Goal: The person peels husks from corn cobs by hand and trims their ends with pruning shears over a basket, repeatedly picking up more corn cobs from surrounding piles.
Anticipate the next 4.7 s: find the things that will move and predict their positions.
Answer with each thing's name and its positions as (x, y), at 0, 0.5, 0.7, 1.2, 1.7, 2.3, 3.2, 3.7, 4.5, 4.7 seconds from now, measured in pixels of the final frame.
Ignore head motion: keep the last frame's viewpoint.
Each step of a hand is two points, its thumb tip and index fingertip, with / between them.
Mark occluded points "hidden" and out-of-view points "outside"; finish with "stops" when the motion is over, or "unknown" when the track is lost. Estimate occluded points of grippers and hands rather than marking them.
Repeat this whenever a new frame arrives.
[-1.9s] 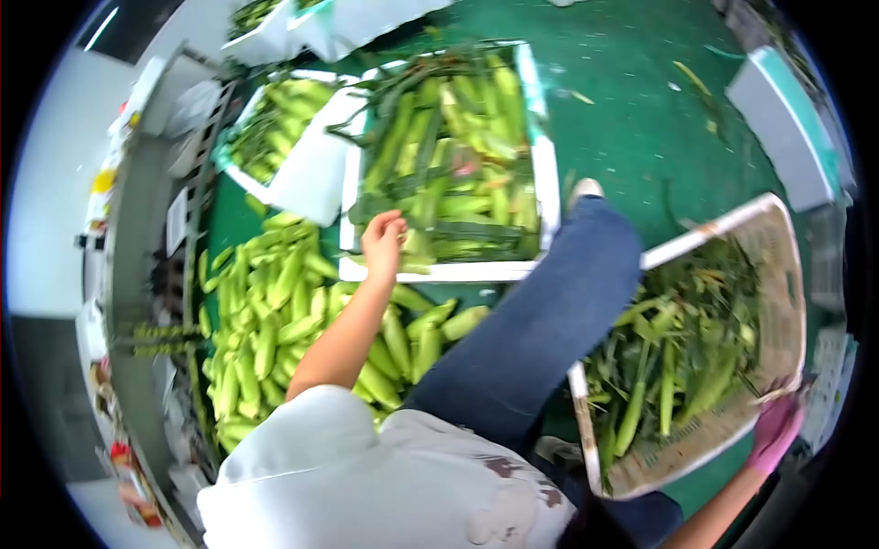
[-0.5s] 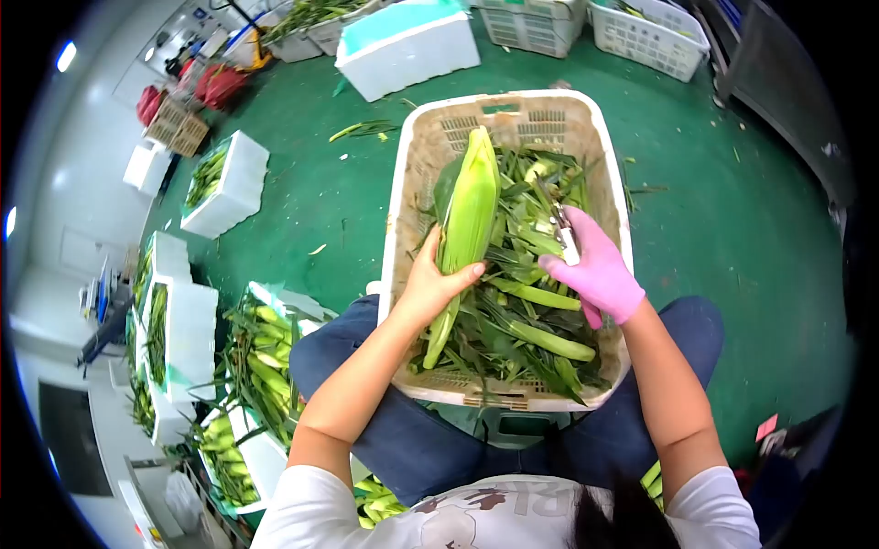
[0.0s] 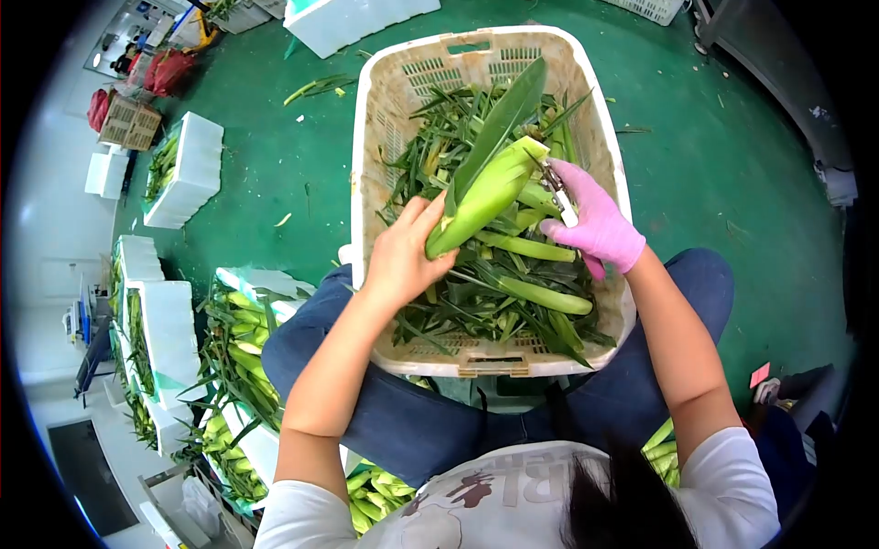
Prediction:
pruning shears with pink handle: (563, 203) (568, 201) (526, 268) (586, 174) (514, 244) (528, 236) (542, 245) (507, 288) (499, 281) (522, 254)
green corn cob with long stalk: (486, 196) (462, 255) (492, 304) (541, 163) (418, 256) (462, 224) (221, 401) (300, 504) hidden hidden
green corn cob in husk: hidden hidden hidden hidden hidden hidden hidden hidden (199, 409) (189, 334)
left hand: (450, 251)/(450, 189) (420, 287)/(429, 232) (444, 319)/(465, 263) (407, 265)/(413, 239) (365, 205)/(416, 196) (474, 253)/(452, 203) (188, 396)/(200, 378) (302, 503)/(301, 502) (187, 419)/(176, 396) (154, 352)/(182, 269)
right hand: (548, 227)/(552, 165) (543, 222)/(544, 199) (524, 313)/(513, 288) (563, 191)/(552, 187) (504, 279)/(489, 235) (521, 263)/(525, 205) (555, 213)/(530, 228) (508, 257)/(496, 274) (517, 271)/(491, 267) (498, 304)/(475, 222)

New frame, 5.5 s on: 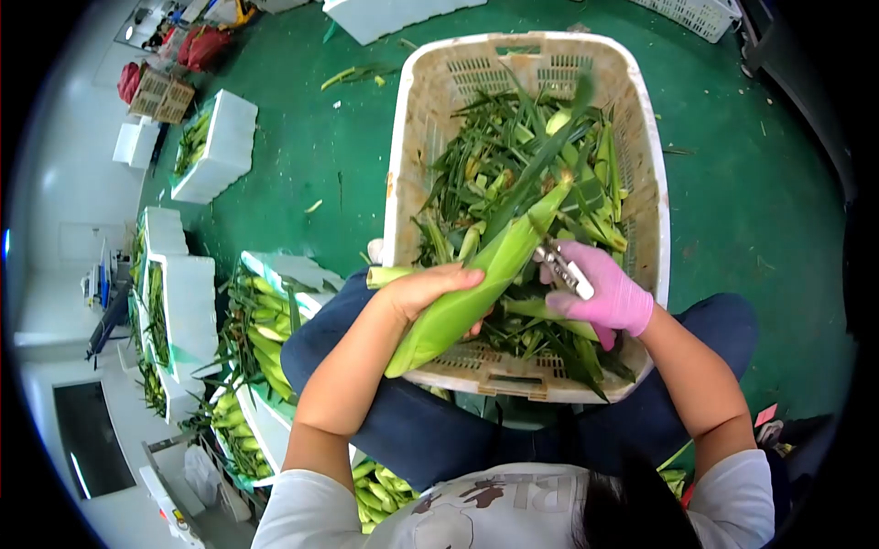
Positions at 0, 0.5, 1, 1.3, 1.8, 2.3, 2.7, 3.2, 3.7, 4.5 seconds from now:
pruning shears with pink handle: (566, 273) (578, 289) (584, 271) (550, 290) (568, 243) (600, 235) (539, 259) (553, 255) (589, 204) (520, 320)
green corn cob in husk: (474, 285) (471, 264) (471, 249) (495, 259) (523, 266) (467, 241) (438, 233) (422, 233) (414, 233) (323, 504)
left hand: (477, 272)/(495, 293) (457, 266)/(484, 247) (460, 227)/(488, 225) (507, 257)/(492, 232) (494, 247)/(502, 247) (489, 245)/(483, 231) (408, 223)/(431, 215) (413, 215)/(420, 211) (383, 207)/(430, 195) (333, 507)/(325, 504)
right hand: (552, 302)/(545, 263) (568, 334)/(552, 299) (567, 304)/(554, 297) (531, 322)/(527, 288) (536, 269)/(542, 242) (557, 273)/(566, 215) (509, 283)/(526, 246) (521, 271)/(537, 238) (555, 239)/(568, 204) (526, 335)/(516, 307)

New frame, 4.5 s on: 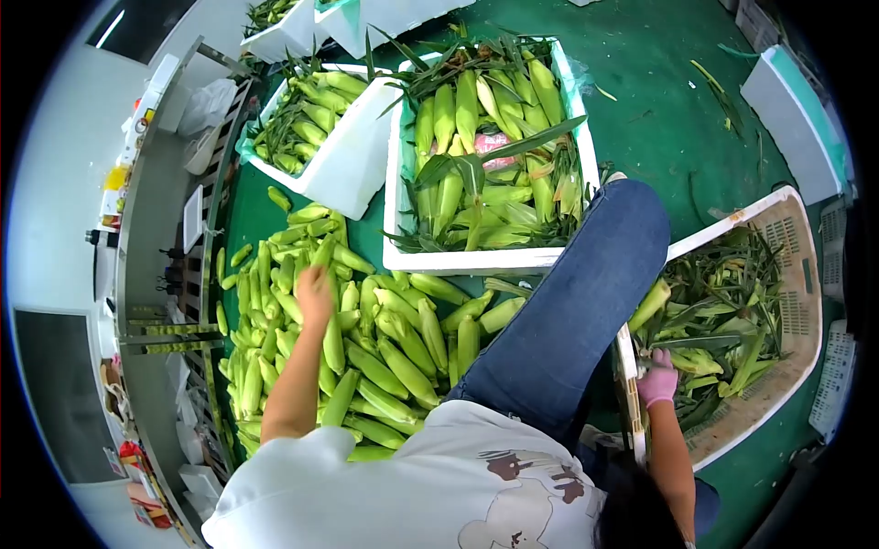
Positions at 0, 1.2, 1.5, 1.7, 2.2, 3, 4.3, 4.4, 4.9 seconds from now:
pruning shears with pink handle: (646, 362) (752, 421) (749, 415) (752, 418) (751, 412) (773, 414) (778, 423) (781, 424) (729, 444)
green corn cob with long leaves: hidden hidden hidden hidden (480, 125) (775, 355) (726, 361) (726, 354) (723, 392)
left hand: (327, 277)/(323, 266) (621, 237)/(615, 210) (614, 228)/(605, 202) (603, 220)/(592, 194) (478, 102)/(484, 103) (780, 353)/(760, 353) (745, 346)/(722, 358) (750, 341)/(729, 357) (702, 357)/(726, 330)
right hand: (635, 374)/(654, 353) (734, 431)/(761, 427) (732, 425)/(760, 419) (736, 424)/(762, 422) (748, 409)/(743, 397) (765, 421)/(779, 394) (775, 420)/(783, 422) (779, 422)/(785, 428) (763, 416)/(744, 405)

